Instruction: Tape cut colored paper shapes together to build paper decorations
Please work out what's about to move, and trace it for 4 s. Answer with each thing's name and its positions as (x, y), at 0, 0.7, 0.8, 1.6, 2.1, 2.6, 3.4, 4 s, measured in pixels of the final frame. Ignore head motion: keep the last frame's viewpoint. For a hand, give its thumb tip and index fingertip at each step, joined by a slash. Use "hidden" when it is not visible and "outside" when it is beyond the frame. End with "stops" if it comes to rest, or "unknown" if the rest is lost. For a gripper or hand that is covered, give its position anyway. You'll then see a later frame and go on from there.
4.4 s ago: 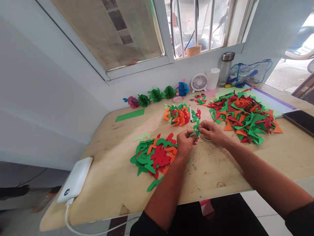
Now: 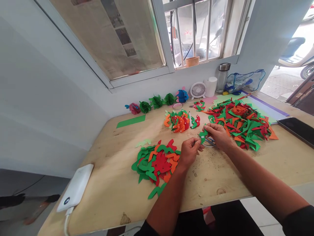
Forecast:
blue-handled snips: (210, 141) (204, 136) (204, 136) (212, 130) (220, 130) (220, 131) (220, 130) (223, 129)
green wavy paper cutout: (203, 136) (192, 130) (192, 130) (193, 131) (190, 142) (189, 138) (168, 121) (173, 122)
left hand: (202, 141)/(203, 144) (192, 135)/(193, 141) (191, 135)/(192, 141) (192, 137)/(191, 146) (185, 136)/(186, 139) (188, 145)/(190, 138) (165, 124)/(165, 119) (176, 130)/(177, 127)
right hand: (203, 127)/(204, 133) (204, 133)/(207, 136) (204, 137)/(207, 137) (207, 125)/(208, 128) (218, 123)/(216, 125) (217, 125)/(215, 128) (218, 125)/(215, 127) (220, 124)/(217, 127)

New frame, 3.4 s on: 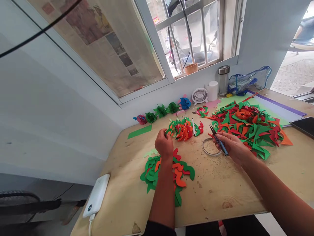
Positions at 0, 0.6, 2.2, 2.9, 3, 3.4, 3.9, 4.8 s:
pale green paper cutout: (150, 153) (150, 153) (150, 153) (152, 153) (153, 153) (167, 136) (172, 130) (173, 130)
pile of green, red and orange cutouts: (166, 172) (166, 172) hidden (179, 169) stops
left hand: (167, 135)/(168, 130) (178, 139)/(180, 137) unknown

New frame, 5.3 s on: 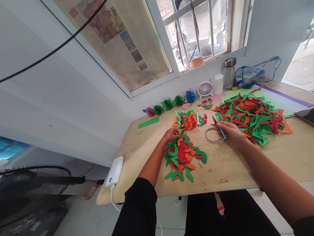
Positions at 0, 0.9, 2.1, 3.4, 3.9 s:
green wavy paper cutout: (174, 176) (174, 176) hidden (179, 166) hidden
pile of green, red and orange cutouts: (183, 153) (183, 153) (186, 147) stops
left hand: (179, 137)/(179, 135) (171, 130)/(169, 127) (191, 159)/(187, 146) (175, 168)/(175, 162) unknown

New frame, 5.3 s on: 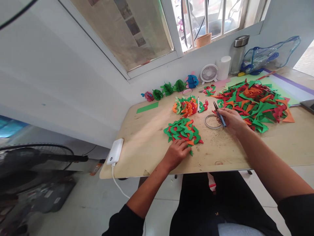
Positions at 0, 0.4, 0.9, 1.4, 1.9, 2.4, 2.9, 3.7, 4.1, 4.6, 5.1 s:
blue-handled snips: (220, 115) (220, 115) (220, 115) (220, 115) (221, 114) (221, 115) (220, 115) (220, 116) (221, 115) (224, 113) (229, 109)
thin white tape roll: (213, 122) (213, 122) (213, 122) (213, 122) (213, 122) (213, 122) (213, 122) (213, 122) (213, 122) (215, 121) (207, 113)
green wavy paper cutout: (190, 151) (191, 152) (194, 149) (177, 134) (185, 130) hidden hidden hidden hidden hidden hidden
orange wavy paper cutout: (181, 147) (181, 147) (181, 147) (181, 147) (181, 147) (182, 147) (183, 148) (182, 151) (186, 130) stops
left hand: (188, 150)/(191, 151) (188, 151)/(190, 152) (191, 151)/(190, 155) (175, 133)/(175, 135) (183, 129)/(184, 128) (177, 155)/(180, 151) (178, 155)/(181, 154) (181, 159)/(182, 159) (183, 131)/(183, 131) (213, 130)/(215, 129) (206, 119)/(205, 120)
right hand: (216, 111)/(217, 112) (216, 111)/(217, 111) (216, 111)/(217, 111) (216, 111)/(216, 111) (217, 110)/(216, 111) (216, 111)/(216, 112) (216, 112)/(216, 112) (216, 111)/(217, 112) (218, 110)/(218, 111) (223, 107)/(221, 107) (230, 103)/(228, 104)

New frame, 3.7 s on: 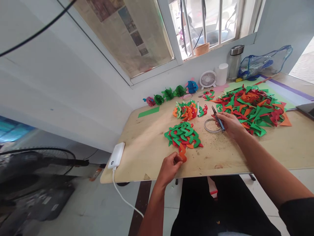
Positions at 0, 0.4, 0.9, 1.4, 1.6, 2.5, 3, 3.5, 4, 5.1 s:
blue-handled snips: (218, 119) (219, 119) (222, 117) (226, 113) (219, 116) (223, 109) (221, 109) (215, 114) (213, 117) (210, 114)
thin white tape roll: (212, 126) (212, 126) (214, 125) (206, 117) (204, 116) (208, 118) (206, 118) (200, 117) (199, 120) (198, 122)
orange wavy paper cutout: (183, 154) (186, 133) (188, 131) (188, 131) (188, 131) (188, 131) (188, 131) hidden hidden hidden
left hand: (181, 162)/(182, 162) (183, 135)/(183, 135) (213, 133)/(214, 132) (204, 123)/(204, 124) (202, 123)/(202, 123) (205, 125)/(208, 120) (202, 124)/(206, 120) (197, 121)/(200, 119) (199, 122)/(201, 120) (201, 122)/(201, 121)
right hand: (215, 115)/(215, 116) (216, 114)/(216, 115) (221, 111)/(219, 111) (227, 107)/(226, 108) (219, 111)/(217, 112) (215, 113)/(218, 117) (215, 113)/(215, 116) (215, 111)/(211, 117) (211, 114)/(208, 123) (210, 115)/(208, 122)

